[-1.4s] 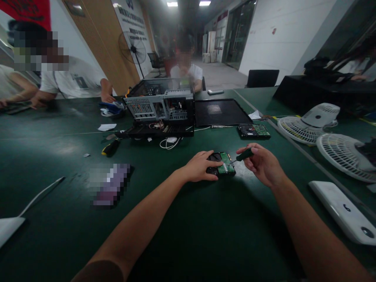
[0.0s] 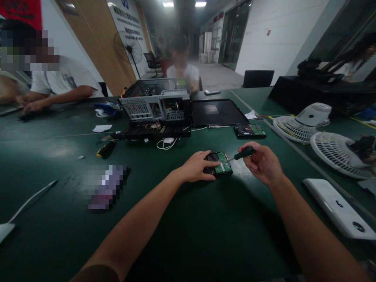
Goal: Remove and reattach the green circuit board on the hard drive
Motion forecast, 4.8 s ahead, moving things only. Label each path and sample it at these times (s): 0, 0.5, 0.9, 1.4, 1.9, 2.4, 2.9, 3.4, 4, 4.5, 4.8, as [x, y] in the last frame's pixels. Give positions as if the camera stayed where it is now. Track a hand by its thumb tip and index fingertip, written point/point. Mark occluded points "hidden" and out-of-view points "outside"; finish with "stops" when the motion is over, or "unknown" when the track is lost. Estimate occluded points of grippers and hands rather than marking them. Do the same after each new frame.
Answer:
right hand: [252, 145]/[245, 147] [253, 144]/[246, 147] [251, 145]/[245, 147] [252, 145]/[246, 146] [253, 145]/[246, 147] [253, 144]/[246, 146] [254, 144]/[247, 146] [248, 146]/[239, 146] [249, 145]/[241, 146] [245, 150]/[241, 150] [246, 149]/[238, 149]

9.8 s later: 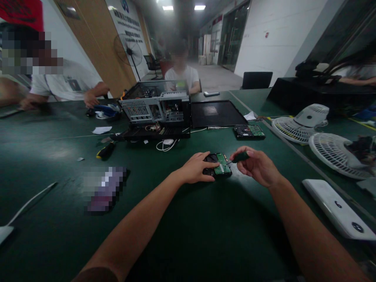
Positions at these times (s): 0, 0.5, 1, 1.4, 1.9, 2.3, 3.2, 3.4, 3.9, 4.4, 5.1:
green-handled screwdriver: [239, 158] [238, 157] [237, 158] [239, 157] [239, 157] [238, 156] [240, 158] [239, 159] [235, 155] [239, 153] [266, 148]
right hand: [246, 151]/[237, 152] [245, 150]/[236, 153] [243, 153]/[236, 151] [245, 151]/[239, 148] [247, 150]/[238, 149] [244, 150]/[239, 150] [247, 151]/[238, 150] [246, 153]/[240, 154] [241, 148]/[237, 147] [231, 155]/[236, 150] [259, 145]/[261, 141]

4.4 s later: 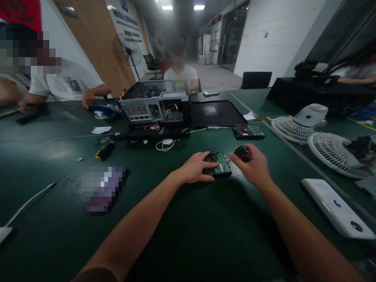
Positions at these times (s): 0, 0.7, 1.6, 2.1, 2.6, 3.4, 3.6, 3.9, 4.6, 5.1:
black hard drive with green circuit board: [216, 165] [216, 165] [216, 165] [216, 165] [216, 165] [216, 165] [216, 164] [213, 162] [211, 180] [210, 180]
green-handled screwdriver: [239, 153] [265, 148] [248, 156] [250, 155] [241, 160] [240, 162] [243, 159] [241, 160] [236, 163] [236, 163]
left hand: [214, 180]/[219, 164] [214, 180]/[219, 164] [214, 181]/[219, 164] [214, 181]/[219, 164] [214, 181]/[219, 164] [214, 180]/[219, 164] [214, 180]/[220, 164] [213, 176]/[215, 161] [200, 162]/[197, 160] [200, 155]/[201, 154]
right hand: [230, 155]/[236, 150] [259, 145]/[260, 141] [245, 155]/[245, 154] [247, 154]/[248, 153] [232, 159]/[231, 160] [231, 164]/[230, 163] [232, 158]/[234, 159] [232, 155]/[232, 149] [227, 158]/[225, 154] [234, 155]/[228, 150]

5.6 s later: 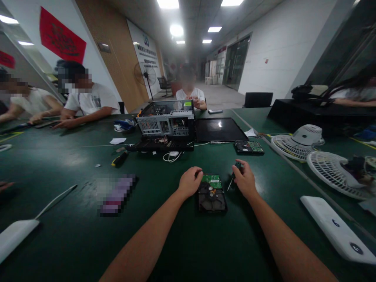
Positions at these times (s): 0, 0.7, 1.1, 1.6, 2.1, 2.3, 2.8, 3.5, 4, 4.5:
green-handled screwdriver: [237, 171] [234, 173] [234, 170] [236, 167] [230, 167] [231, 167] [227, 168] [223, 166] stops
right hand: [233, 166]/[236, 160] [230, 167]/[232, 161] [230, 167]/[234, 159] [231, 168]/[242, 155] [226, 171]/[236, 157] [226, 171]/[236, 156] [223, 170]/[231, 156] [221, 164]/[223, 156] [222, 169]/[225, 158] [223, 168]/[230, 158]

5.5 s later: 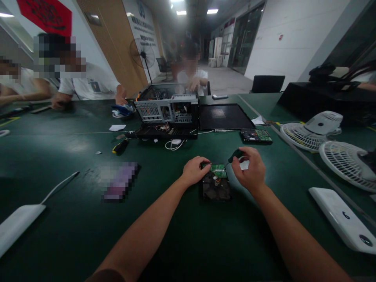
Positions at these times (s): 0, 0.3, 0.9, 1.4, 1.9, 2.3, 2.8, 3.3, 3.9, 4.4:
left hand: [210, 166]/[210, 163] [204, 162]/[208, 160] stops

